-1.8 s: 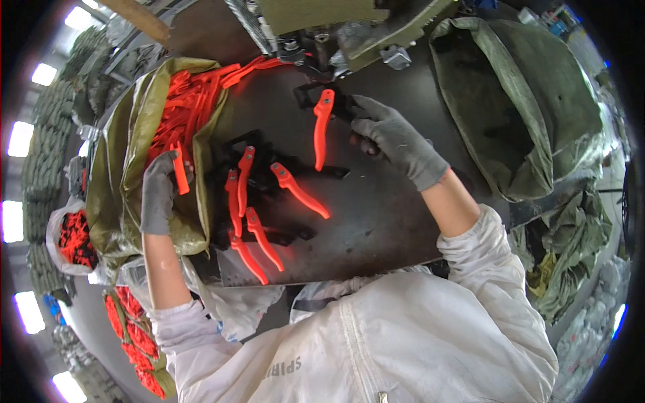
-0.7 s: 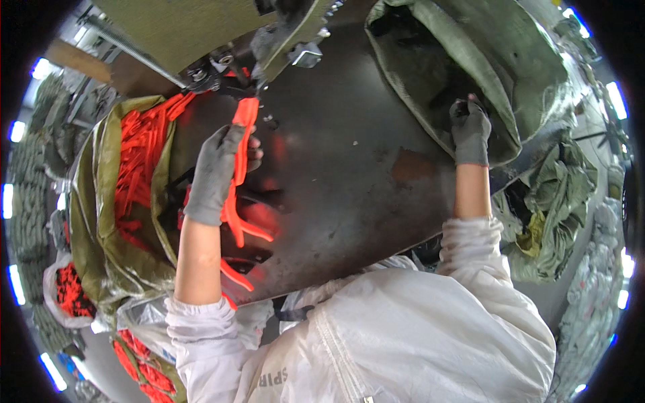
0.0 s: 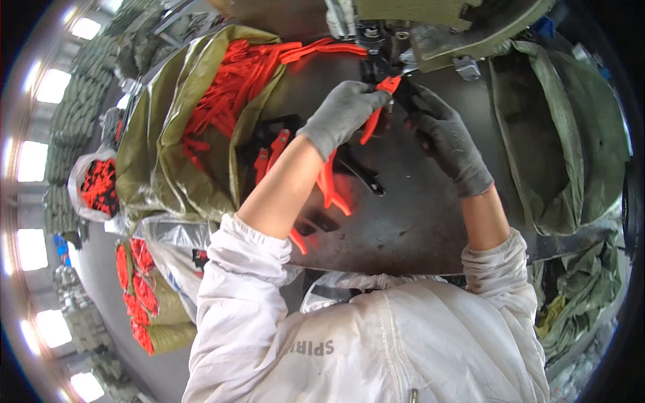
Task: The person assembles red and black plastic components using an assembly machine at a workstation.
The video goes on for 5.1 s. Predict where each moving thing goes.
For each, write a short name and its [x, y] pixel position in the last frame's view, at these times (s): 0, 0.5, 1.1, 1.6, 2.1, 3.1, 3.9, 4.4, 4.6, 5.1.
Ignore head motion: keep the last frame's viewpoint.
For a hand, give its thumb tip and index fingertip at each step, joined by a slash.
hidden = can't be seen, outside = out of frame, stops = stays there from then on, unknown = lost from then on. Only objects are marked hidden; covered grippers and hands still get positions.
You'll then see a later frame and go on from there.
red plastic handle: [376, 113] [390, 123] [372, 121] [401, 127] [341, 170] [341, 170] [341, 170] hidden hidden hidden
black plastic tool body: [403, 95] [414, 106] [391, 100] [404, 105] [362, 156] [362, 156] [362, 156] hidden hidden hidden
red plastic handle: hidden hidden [202, 115] [351, 96] [361, 116] [370, 113] [373, 123] [366, 172] [332, 175] hidden
black plastic tool body: hidden hidden hidden hidden hidden [397, 99] [398, 104] [362, 148] [347, 166] hidden
red plastic handle: hidden hidden hidden hidden hidden hidden [221, 108] [421, 123] [346, 116] [358, 106]
red plastic handle: hidden hidden hidden hidden hidden hidden [209, 107] [399, 109] [341, 106] [337, 93]
left hand: [381, 99]/[380, 107] [230, 123]/[211, 122] [210, 124]/[202, 126] [352, 104]/[351, 110] [373, 113]/[378, 120] [376, 109]/[372, 113] [226, 121]/[219, 115] [411, 149]/[408, 130] [355, 130]/[349, 119] [360, 98]/[364, 97]
right hand: [415, 119]/[410, 90] [408, 125]/[408, 101] [412, 129]/[409, 100] [421, 132]/[419, 108] [463, 112]/[453, 93] [405, 119]/[396, 93] [409, 125]/[403, 103] [417, 131]/[412, 104] [533, 123]/[535, 118] [498, 115]/[495, 101]

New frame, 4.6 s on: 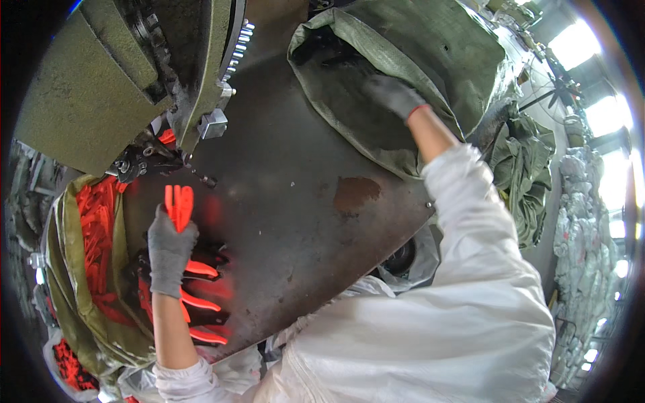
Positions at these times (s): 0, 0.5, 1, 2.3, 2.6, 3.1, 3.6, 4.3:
red plastic handle: [185, 208] [185, 197] [188, 198] [187, 181] [173, 195] [144, 224] stops
black plastic tool body: hidden [313, 105] [213, 155] [206, 172] [147, 207] stops
red plastic handle: [172, 208] [160, 202] [175, 204] [207, 198] [206, 196] [189, 192] [190, 193] [199, 195]
black plastic tool body: hidden hidden hidden hidden hidden [271, 111] [204, 171] [210, 165]
left hand: [194, 221]/[185, 213] [176, 195]/[183, 189] [185, 188]/[191, 184] [191, 217]/[192, 212] [202, 210]/[199, 216] [183, 189]/[192, 185] [191, 194]/[193, 197] [127, 203]/[119, 209]
right hand: [366, 86]/[368, 79] [316, 110]/[307, 99] [228, 167]/[220, 142] [215, 201]/[206, 183] [277, 86]/[271, 78] [276, 122]/[271, 105] [211, 187]/[196, 162] [224, 177]/[219, 151]

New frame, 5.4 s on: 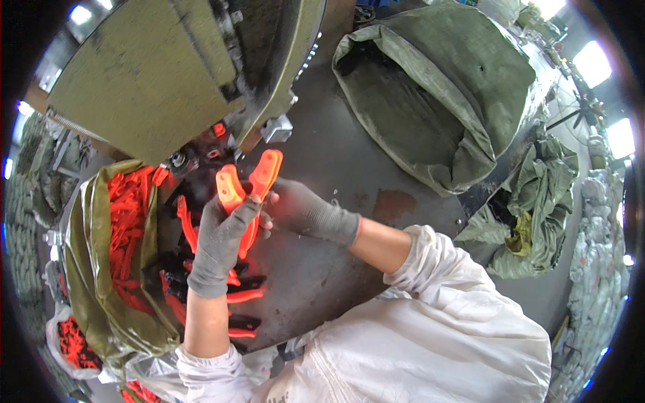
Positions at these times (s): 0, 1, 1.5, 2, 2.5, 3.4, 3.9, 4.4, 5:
red plastic handle: [262, 181] [230, 195] [229, 201] [238, 209] [244, 219] [216, 289] stops
black plastic tool body: hidden [369, 80] [251, 182] [255, 180] [258, 188] [232, 274] stops
red plastic handle: [231, 191] [209, 195] [211, 200] [190, 230] [214, 227] [230, 203] [224, 206] [225, 202] [231, 201]
black plastic tool body: hidden [350, 111] [351, 128] [351, 128] [351, 128] [313, 163] [272, 174] [241, 183] [244, 184]
left hand: [256, 198]/[264, 197] [228, 194]/[235, 193] [231, 196]/[236, 196] [192, 224]/[197, 215] [209, 220]/[226, 231] [227, 192]/[238, 195] [221, 200]/[232, 198] [225, 186]/[238, 192] [232, 186]/[246, 192]
right hand: [263, 200]/[255, 184] [376, 113]/[378, 81] [260, 192]/[249, 159] [265, 194]/[261, 168] [268, 201]/[263, 177] [311, 162]/[309, 129] [270, 190]/[265, 171] [259, 188]/[253, 157] [267, 188]/[259, 156]

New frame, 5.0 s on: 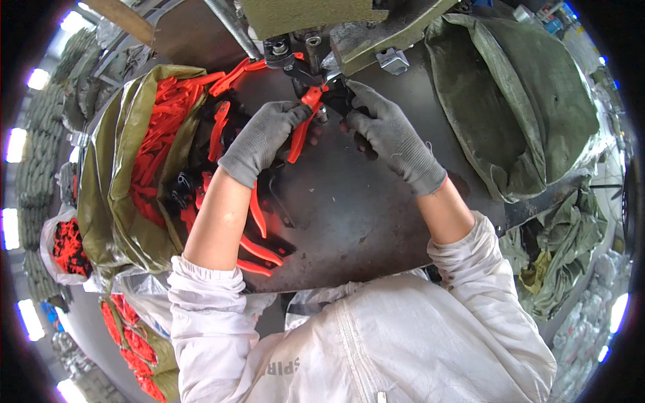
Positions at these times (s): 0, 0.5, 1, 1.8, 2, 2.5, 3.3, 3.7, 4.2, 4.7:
red plastic handle: [303, 121] [319, 125] [321, 133] hidden hidden hidden hidden hidden [262, 166] [262, 166]
red plastic handle: hidden hidden [166, 161] [279, 130] [322, 134] [390, 152] [396, 159] [403, 133] [358, 120] [279, 126]
green woven sack: [512, 104] [512, 104] [512, 104] [512, 104] [495, 77] [517, 86] [510, 83] [514, 103] stops
bunch of black plastic parts: hidden hidden hidden hidden [476, 54] [476, 54] [496, 74] [458, 87] [416, 106] [416, 106]
left hand: [313, 104]/[321, 117] [225, 107]/[225, 104] [159, 150]/[162, 151] [299, 135]/[300, 145] [376, 137]/[368, 142] [420, 145]/[419, 130] [425, 147]/[422, 131] [420, 134]/[420, 115] [371, 130]/[367, 114] [283, 128]/[291, 133]
right hand: [351, 118]/[348, 86] [344, 124]/[336, 99] [349, 129]/[344, 103] [472, 88]/[472, 82] [550, 83]/[548, 75] [538, 48]/[545, 42] [504, 47]/[512, 34] [475, 75]/[472, 54] [520, 107]/[518, 98] [516, 131]/[529, 114]

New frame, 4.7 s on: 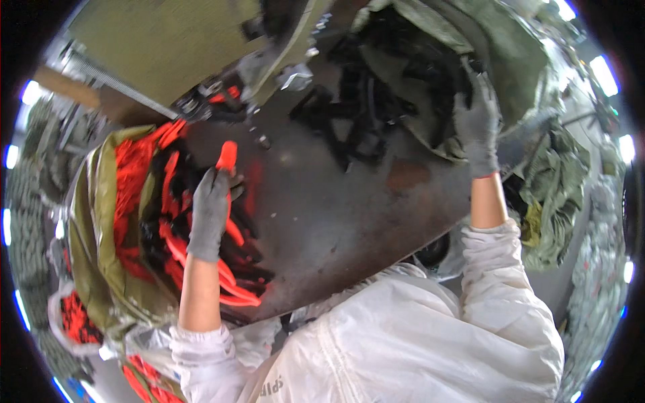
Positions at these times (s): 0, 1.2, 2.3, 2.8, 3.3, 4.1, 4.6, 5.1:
red plastic handle: [227, 163] [242, 157] [238, 225] [238, 225] [238, 225] hidden hidden hidden
black plastic tool body: [466, 86] [265, 127] [250, 216] [250, 216] [250, 216] hidden hidden hidden
red plastic handle: hidden hidden [234, 154] [240, 154] [240, 162] [214, 170] [232, 241] [232, 241]
black plastic tool body: hidden hidden [361, 107] [261, 127] [256, 132] [204, 154] hidden hidden
red plastic handle: hidden hidden hidden hidden hidden [270, 137] [241, 155] [252, 154]
black plastic tool body: hidden hidden hidden hidden hidden [316, 125] [282, 114] [267, 128]
left hand: [224, 168]/[234, 169] [126, 258]/[122, 248] [234, 151]/[244, 155] [244, 141]/[253, 149] [208, 111]/[205, 106] [258, 146]/[269, 155] [239, 140]/[250, 148] [207, 132]/[204, 128]
right hand: [455, 95]/[464, 74] [269, 148]/[260, 127] [372, 111]/[357, 99] [273, 140]/[266, 113] [271, 147]/[266, 119] [263, 171]/[255, 142] [294, 119]/[284, 102] [279, 145]/[273, 122]

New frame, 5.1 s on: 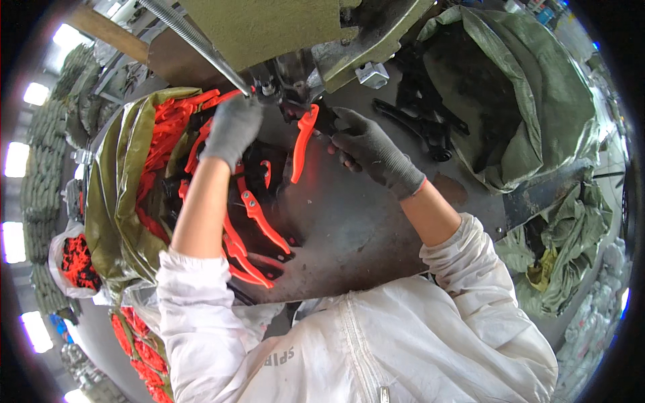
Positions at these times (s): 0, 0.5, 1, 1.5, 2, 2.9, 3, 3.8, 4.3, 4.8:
red plastic handle: [301, 141] [308, 149] [297, 122] [275, 206] [275, 206] [275, 206] [275, 206] hidden hidden hidden
black plastic tool body: [324, 119] [330, 126] [321, 108] [288, 202] [288, 202] [288, 202] [288, 202] hidden hidden hidden
red plastic handle: hidden [232, 102] [323, 139] [294, 143] [291, 145] [303, 153] [299, 153] [254, 212] stops
black plastic tool body: [411, 125] [411, 125] [411, 125] [397, 131] [316, 123] [326, 129] [324, 129] [279, 200] stops
red plastic handle: hidden hidden hidden hidden hidden [228, 122] [245, 128] [293, 140] [301, 144] [286, 160]
black plastic tool body: hidden hidden hidden hidden hidden [424, 96] [424, 96] [344, 110] [319, 122] [299, 136]
left hand: [257, 109]/[254, 104] [241, 106]/[240, 101] [318, 139]/[326, 149] [295, 133]/[302, 136] [292, 132]/[297, 140] [203, 142]/[202, 138] [231, 149]/[237, 147] [297, 125]/[304, 135] [210, 103]/[209, 106] [166, 129]/[163, 125]
right hand: [333, 139]/[329, 115] [335, 147]/[328, 122] [322, 153]/[316, 131] [385, 148]/[397, 136] [324, 142]/[315, 116] [332, 150]/[322, 132] [334, 151]/[325, 131] [352, 121]/[343, 97] [334, 141]/[332, 112] [315, 153]/[306, 130]

